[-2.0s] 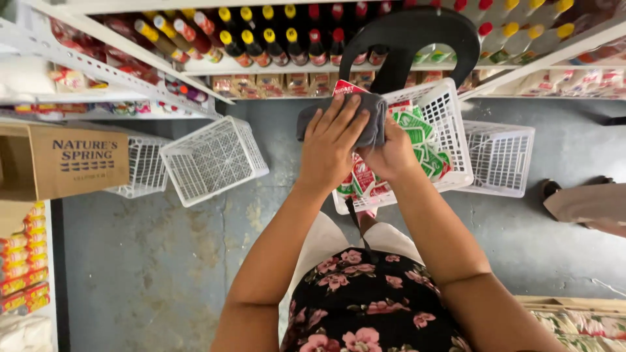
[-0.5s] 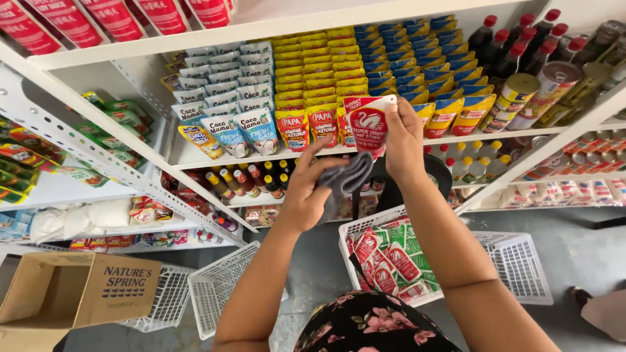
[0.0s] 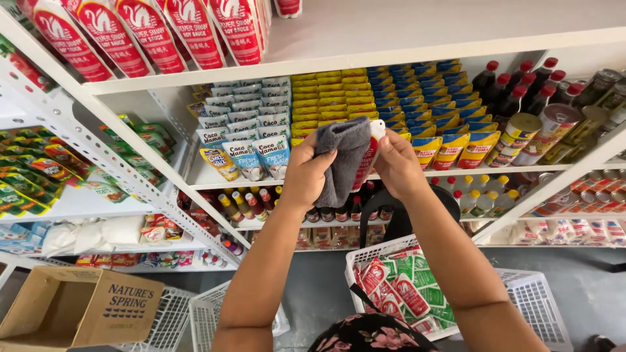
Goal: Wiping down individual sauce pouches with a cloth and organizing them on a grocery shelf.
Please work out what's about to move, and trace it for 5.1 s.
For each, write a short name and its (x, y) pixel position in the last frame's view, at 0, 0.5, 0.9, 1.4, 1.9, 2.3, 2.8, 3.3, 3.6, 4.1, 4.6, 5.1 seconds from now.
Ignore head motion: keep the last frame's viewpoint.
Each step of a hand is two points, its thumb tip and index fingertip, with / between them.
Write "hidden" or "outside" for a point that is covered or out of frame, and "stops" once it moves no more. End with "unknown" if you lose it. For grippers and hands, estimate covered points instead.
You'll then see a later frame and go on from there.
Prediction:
gray cloth: (342, 158) (317, 88) (307, 32) (310, 50) (308, 45) (309, 43) (308, 45) (310, 50) (358, 138) (377, 277) (381, 310) (383, 294)
red soy sauce pouch: (370, 152) (366, 96) outside outside outside outside outside outside hidden hidden hidden hidden
red soy sauce pouch: (410, 295) (410, 295) (410, 295) (410, 295) (410, 295) (410, 295) (410, 295) (410, 295) (410, 295) (410, 295) (411, 295) (415, 276)
left hand: (336, 148)/(347, 131) (312, 89)/(316, 66) (302, 53)/(309, 18) (318, 56)/(326, 35) (318, 49)/(322, 30) (319, 46)/(323, 28) (319, 49)/(323, 29) (315, 58)/(321, 34) (349, 142)/(349, 124) (384, 273)/(369, 269) (380, 301)/(373, 302) (381, 286)/(374, 286)
right hand: (383, 135)/(366, 127) (366, 114)/(362, 108) (365, 4)/(362, 1) outside outside outside outside outside (429, 169)/(425, 168) (436, 276)/(437, 277) (416, 299)/(419, 294) (415, 278)/(417, 275)

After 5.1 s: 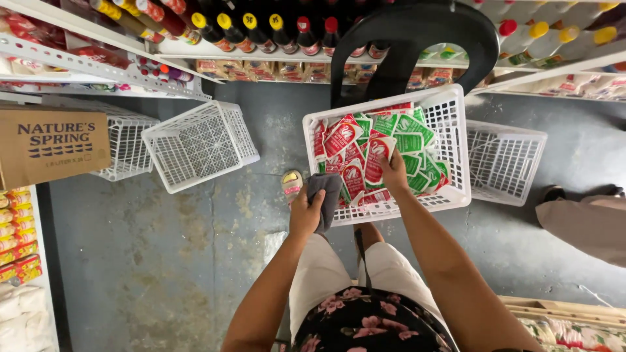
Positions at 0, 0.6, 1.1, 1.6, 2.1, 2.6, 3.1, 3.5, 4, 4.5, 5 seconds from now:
gray cloth: (325, 198) (304, 169) (262, 200) (264, 246) (233, 235) (279, 252) (135, 200) (123, 187) outside hidden hidden
red soy sauce pouch: (378, 159) (320, 182) (260, 186) (298, 122) (292, 191) (288, 201) (220, 159) (223, 165) (142, 141) hidden hidden
left hand: (323, 190)/(318, 184) (282, 176)/(292, 151) (265, 218)/(289, 202) (232, 239)/(256, 233) (216, 234)/(221, 239) (248, 245)/(273, 252) (114, 198)/(102, 162) (93, 179)/(103, 140) outside unknown
right hand: (378, 158)/(382, 153) (359, 143)/(318, 132) (373, 198)/(276, 92) (338, 86)/(292, 64) (272, 96)/(228, 84) (316, 125)/(289, 127) (224, 100)/(222, 100) (234, 103)/(227, 100) (181, 83)/(194, 85) unknown

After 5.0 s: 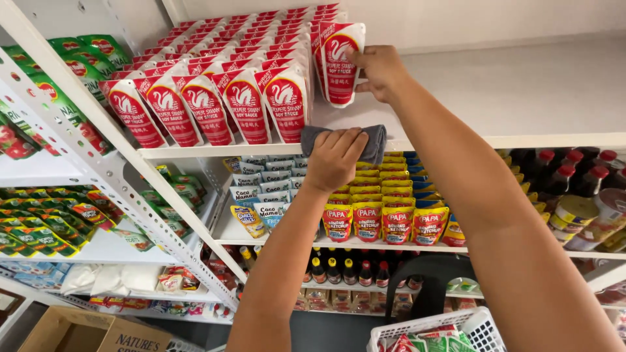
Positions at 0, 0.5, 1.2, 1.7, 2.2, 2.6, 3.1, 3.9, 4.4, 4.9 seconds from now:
gray cloth: (350, 143) (352, 143) (351, 144) (356, 157) (414, 347) outside outside (430, 340) (466, 347) outside
red soy sauce pouch: (340, 64) (331, 72) (333, 73) (340, 97) stops
red soy sauce pouch: outside outside outside outside outside outside outside outside (464, 335) (472, 339)
left hand: (358, 149)/(364, 135) (359, 147)/(363, 133) (359, 148)/(365, 134) (359, 174)/(369, 154) (405, 351)/(405, 337) outside outside (424, 349)/(418, 330) outside/(479, 337) outside
right hand: (346, 50)/(346, 60) (329, 84)/(338, 80) (333, 99)/(346, 78) (423, 133)/(443, 115) outside outside outside (452, 349)/outside (509, 331)/(450, 328) (473, 323)/(447, 322)

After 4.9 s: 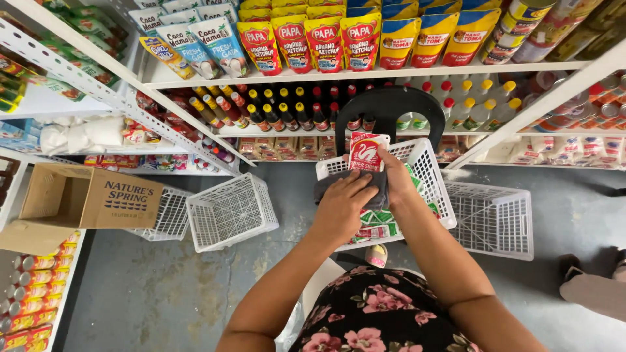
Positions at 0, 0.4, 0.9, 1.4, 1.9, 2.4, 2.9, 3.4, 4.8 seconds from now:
gray cloth: (354, 190) (338, 181) (383, 171) (305, 166) (234, 74) outside outside outside (284, 124)
red soy sauce pouch: (367, 158) (406, 164) (396, 143) (334, 111) (270, 87) outside outside outside hidden
left hand: (358, 204)/(374, 188) (338, 192)/(348, 172) (381, 187)/(399, 168) (298, 170)/(306, 148) (228, 61)/(241, 49) outside outside outside (270, 131)/(277, 111)
right hand: (381, 144)/(358, 146) (407, 133)/(394, 142) (395, 121)/(366, 121) (339, 75)/(333, 85) (271, 32)/(265, 44) outside outside outside (354, 104)/(359, 97)

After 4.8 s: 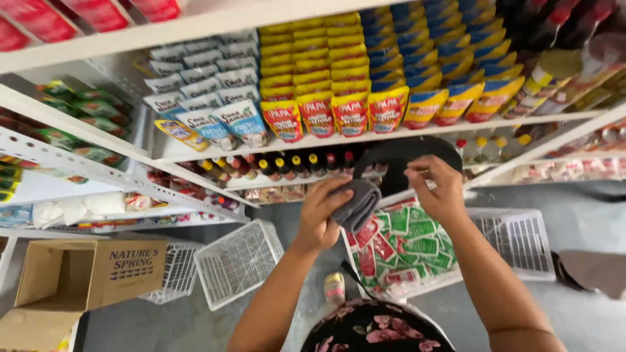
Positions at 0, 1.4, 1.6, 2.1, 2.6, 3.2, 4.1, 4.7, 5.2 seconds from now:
gray cloth: (357, 203) (352, 264) (351, 259) (341, 227) (343, 187) (337, 204) (304, 191) (339, 207) (306, 219)
red soy sauce pouch: hidden (375, 243) (387, 241) (390, 195) (355, 224) (341, 178) (351, 187) (351, 168) (335, 151)
left hand: (340, 209)/(350, 192) (348, 264)/(347, 256) (347, 257)/(345, 249) (336, 227)/(334, 216) (346, 202)/(355, 178) (343, 218)/(353, 199) (290, 201)/(294, 181) (336, 222)/(353, 207) (293, 224)/(306, 207)
right hand: (412, 171)/(415, 162) (383, 249)/(383, 247) (395, 247)/(394, 243) (400, 216)/(387, 181) (395, 191)/(343, 194) (407, 169)/(338, 161) (348, 152)/(328, 157) (338, 148)/(336, 159) (348, 118)/(332, 118)

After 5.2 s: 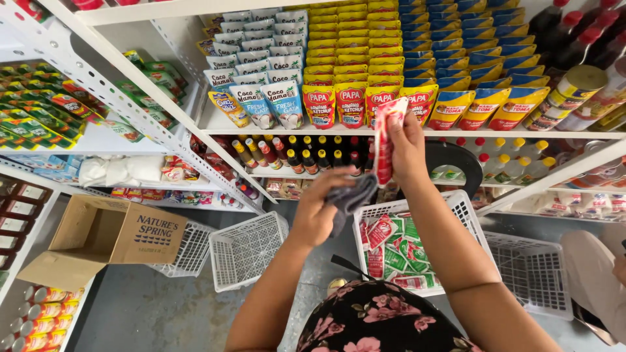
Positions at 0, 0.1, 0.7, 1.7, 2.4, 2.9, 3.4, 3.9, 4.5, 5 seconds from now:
gray cloth: (350, 198) (343, 169) (327, 62) outside (324, 1) (324, 75) (355, 223) (379, 267) (373, 278) (379, 258)
red soy sauce pouch: (387, 140) (377, 131) (365, 76) outside outside outside hidden hidden hidden hidden
red soy sauce pouch: (409, 283) (409, 283) (409, 283) (409, 283) (409, 283) (409, 283) (409, 283) (409, 283) (413, 287) (408, 253)
left hand: (337, 202)/(352, 186) (335, 165)/(344, 147) (315, 49)/(326, 30) outside outside (311, 76)/(314, 49) (354, 210)/(359, 211) (373, 251)/(380, 258) (366, 263)/(372, 268) (377, 244)/(376, 243)
right hand: (402, 114)/(386, 114) (373, 114)/(376, 105) (371, 50)/(361, 46) outside outside outside (435, 210)/(431, 212) (431, 265)/(440, 274) (427, 292)/(422, 285) (415, 264)/(416, 258)

